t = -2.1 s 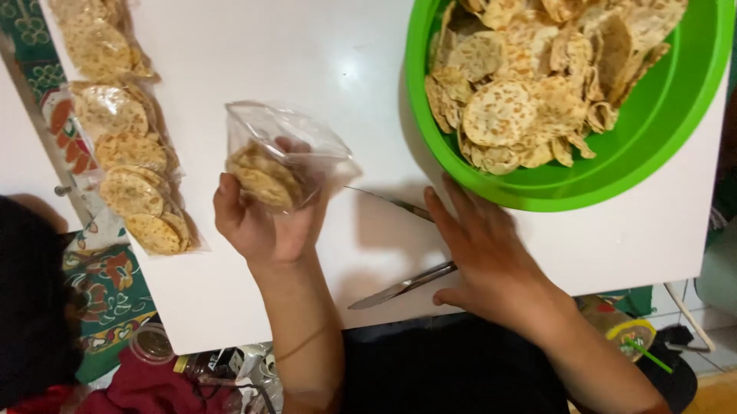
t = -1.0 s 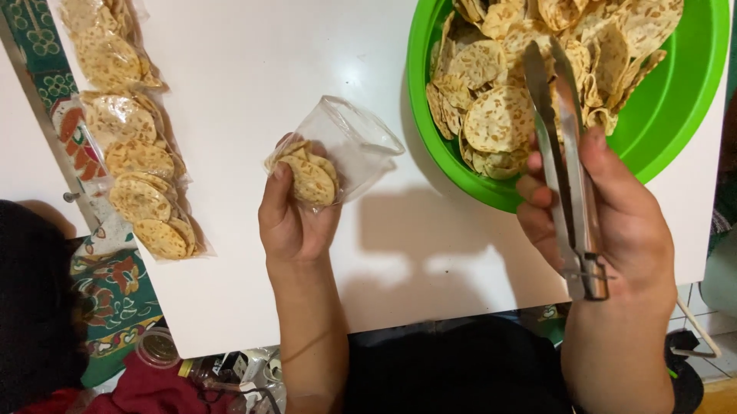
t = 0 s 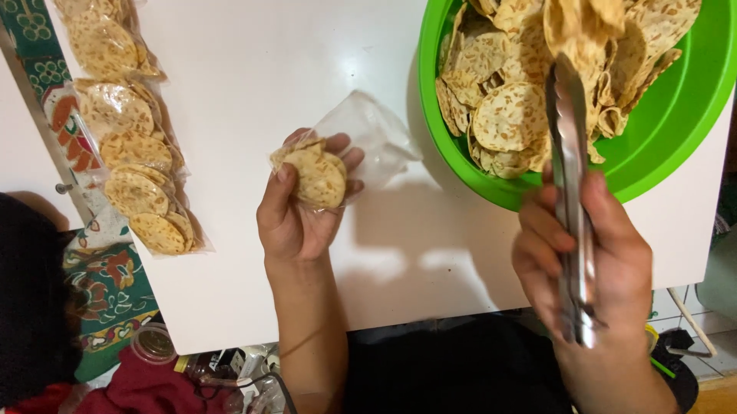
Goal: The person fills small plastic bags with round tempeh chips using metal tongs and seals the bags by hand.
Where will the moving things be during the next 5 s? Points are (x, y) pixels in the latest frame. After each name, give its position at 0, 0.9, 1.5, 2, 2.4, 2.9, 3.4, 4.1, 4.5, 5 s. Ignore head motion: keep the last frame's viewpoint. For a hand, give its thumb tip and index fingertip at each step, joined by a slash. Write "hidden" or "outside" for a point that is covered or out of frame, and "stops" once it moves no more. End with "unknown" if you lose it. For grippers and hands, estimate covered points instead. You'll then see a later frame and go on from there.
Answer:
metal tongs: (572, 198) (596, 265) (560, 269) (521, 278) (514, 274) (542, 274) (532, 268) (538, 270) (568, 239) (537, 268)
small clear plastic bag of chips: (336, 155) (344, 164) (349, 185) (356, 212) (363, 200) (339, 203) (351, 203) (376, 234) (363, 209) (381, 229)
round tempeh chip: (576, 32) (537, 90) (480, 142) (415, 185) (409, 181) (369, 194) (384, 189) (401, 237) (386, 208) (402, 229)
left hand: (287, 169)/(306, 136) (310, 183)/(332, 140) (329, 203)/(340, 151) (288, 214)/(355, 183) (327, 229)/(368, 159) (292, 225)/(327, 154) (311, 221)/(340, 156) (323, 245)/(375, 182) (321, 217)/(363, 157) (335, 234)/(387, 178)
right hand: (591, 182)/(546, 178) (621, 275)/(561, 257) (563, 300)/(563, 252) (519, 304)/(515, 273) (505, 298)/(505, 263) (554, 322)/(543, 263) (538, 307)/(534, 257) (551, 315)/(538, 255) (570, 279)/(567, 224) (551, 310)/(533, 252)

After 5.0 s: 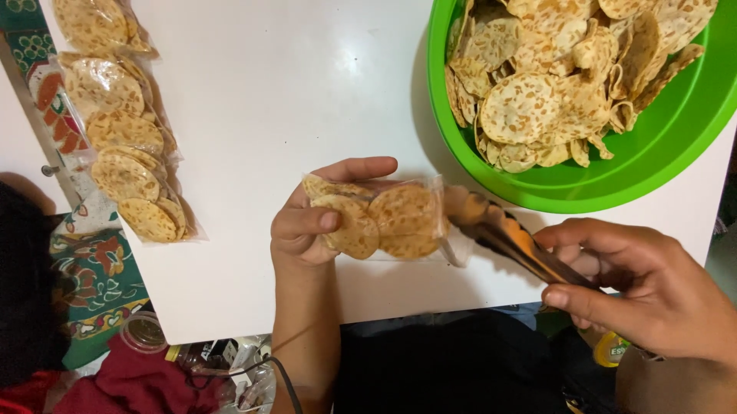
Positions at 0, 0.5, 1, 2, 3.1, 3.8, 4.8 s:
metal tongs: (541, 262) (556, 230) (552, 261) (538, 247) (653, 209) (631, 71) (653, 111)
small clear plastic bag of chips: (383, 219) (398, 195) (374, 196) (382, 174) (339, 152) (337, 137) (332, 138)
round tempeh chip: (405, 219) (427, 194) (404, 194) (416, 156) (349, 135) (345, 121) (339, 120)
left hand: (335, 221)/(390, 166) (361, 197)/(390, 160) (331, 210)/(363, 161) (340, 204)/(367, 134) (256, 175)/(315, 102) (268, 156)/(312, 91) (265, 157)/(304, 93)
right hand: (554, 305)/(537, 245) (557, 281)/(563, 219) (569, 306)/(545, 242) (531, 277)/(528, 225) (680, 224)/(627, 192) (603, 107)/(658, 21) unknown

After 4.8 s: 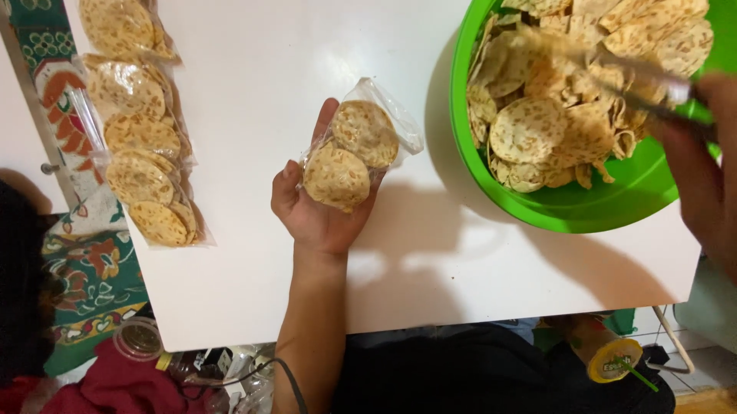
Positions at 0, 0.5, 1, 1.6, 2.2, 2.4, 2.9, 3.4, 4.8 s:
metal tongs: (658, 141) (664, 155) (668, 145) (635, 150) (694, 116) (691, 113) (696, 139) (684, 134) (707, 147)
small clear plastic bag of chips: (357, 149) (366, 150) (364, 149) (371, 152) (368, 154) (367, 153) (369, 152) (368, 152) (372, 158)
round tempeh chip: (365, 132) (375, 135) (372, 135) (380, 139) (377, 141) (377, 141) (378, 140) (379, 139) (384, 144)
large oval tempeh chip: hidden (503, 102) (503, 102) (504, 96) (504, 84) stops
left hand: (293, 165)/(331, 104) (303, 163)/(343, 104) (294, 165)/(339, 106) (301, 167)/(347, 108) (300, 168)/(348, 109) (297, 168)/(347, 109) (300, 168)/(349, 110) (301, 167)/(349, 109) (305, 170)/(357, 113)

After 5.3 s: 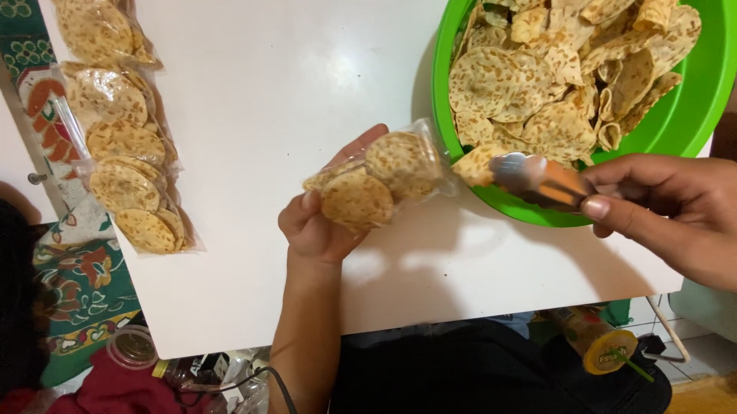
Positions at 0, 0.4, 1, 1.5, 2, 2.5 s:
metal tongs: (587, 193) (562, 202) (525, 210) (525, 210) (567, 197) (551, 190)
small clear plastic bag of chips: (380, 178) (396, 200) (391, 200) (397, 203) (381, 189) (387, 184)
round tempeh chip: (402, 164) (425, 185) (418, 176) (433, 177) (410, 171) (411, 165)
small tempeh chip: (481, 166) (442, 194) (409, 197) (402, 202) hidden hidden
left hand: (315, 195)/(380, 134) (355, 216)/(411, 157) (367, 231)/(409, 148) (368, 229)/(413, 152) (338, 222)/(380, 137) (361, 223)/(395, 137)
right hand: (593, 210)/(575, 189) (555, 215)/(535, 190) (504, 231)/(482, 201) (515, 227)/(497, 189) (571, 214)/(562, 180) (535, 196)/(541, 172)

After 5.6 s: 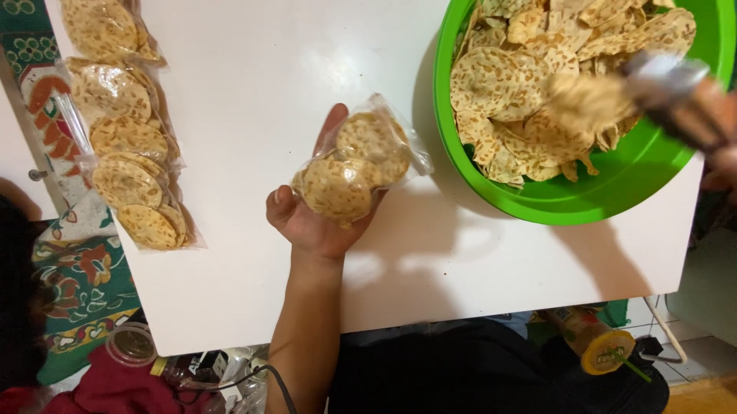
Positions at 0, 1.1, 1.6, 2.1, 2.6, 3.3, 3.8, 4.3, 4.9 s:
metal tongs: (697, 115) (516, 189) (525, 199) (543, 202) (533, 205) (563, 204) (532, 219) (514, 213) (508, 211)
small clear plastic bag of chips: (359, 163) (361, 173) (370, 185) (370, 185) (358, 190) (401, 221) (397, 212) (392, 209) (396, 205)
round tempeh chip: (372, 145) (372, 151) (390, 163) (391, 165) (371, 172) (411, 203) hidden hidden hidden
round tempeh chip: (587, 101) (399, 150) (411, 169) (415, 174) (396, 174) (429, 194) (413, 211) hidden hidden
left hand: (286, 192)/(339, 109) (310, 220)/(346, 116) (330, 229)/(374, 131) (327, 228)/(379, 134) (329, 222)/(376, 138) (364, 237)/(394, 181) (397, 228)/(409, 196) (395, 221)/(408, 184) (392, 199)/(408, 179)
right hand: (700, 172)/(688, 147) (507, 208)/(511, 169) (519, 219)/(505, 180) (533, 216)/(531, 178) (517, 224)/(513, 175) (550, 225)/(534, 178) (514, 238)/(507, 203) (490, 230)/(506, 215) (500, 229)/(494, 200)

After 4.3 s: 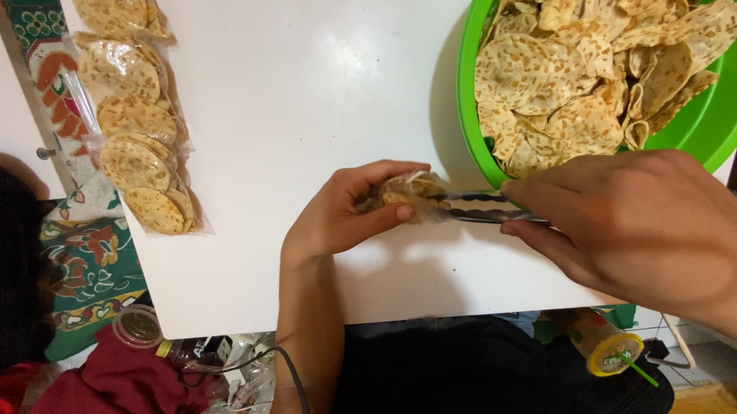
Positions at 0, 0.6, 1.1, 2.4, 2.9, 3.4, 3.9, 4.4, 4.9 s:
metal tongs: (541, 207) (536, 204) (569, 216) hidden hidden (668, 84) (567, 152) (572, 148) (562, 140)
small clear plastic bag of chips: (409, 198) (413, 194) (415, 197) (421, 178) (428, 176) (422, 172) (410, 188) (416, 195) (392, 215)
thin tempeh chip: hidden hidden hidden hidden hidden (518, 89) (410, 181) (420, 182) (395, 202)
left hand: (412, 210)/(427, 173) (410, 188)/(427, 167) (423, 220)/(437, 183) (426, 203)/(429, 147) (429, 209)/(435, 147) (430, 204)/(432, 143) (421, 211)/(423, 156) (412, 202)/(424, 164) (388, 217)/(411, 177)
right hand: (514, 224)/(531, 208) (526, 223)/(521, 192) (497, 222)/(513, 210) unknown

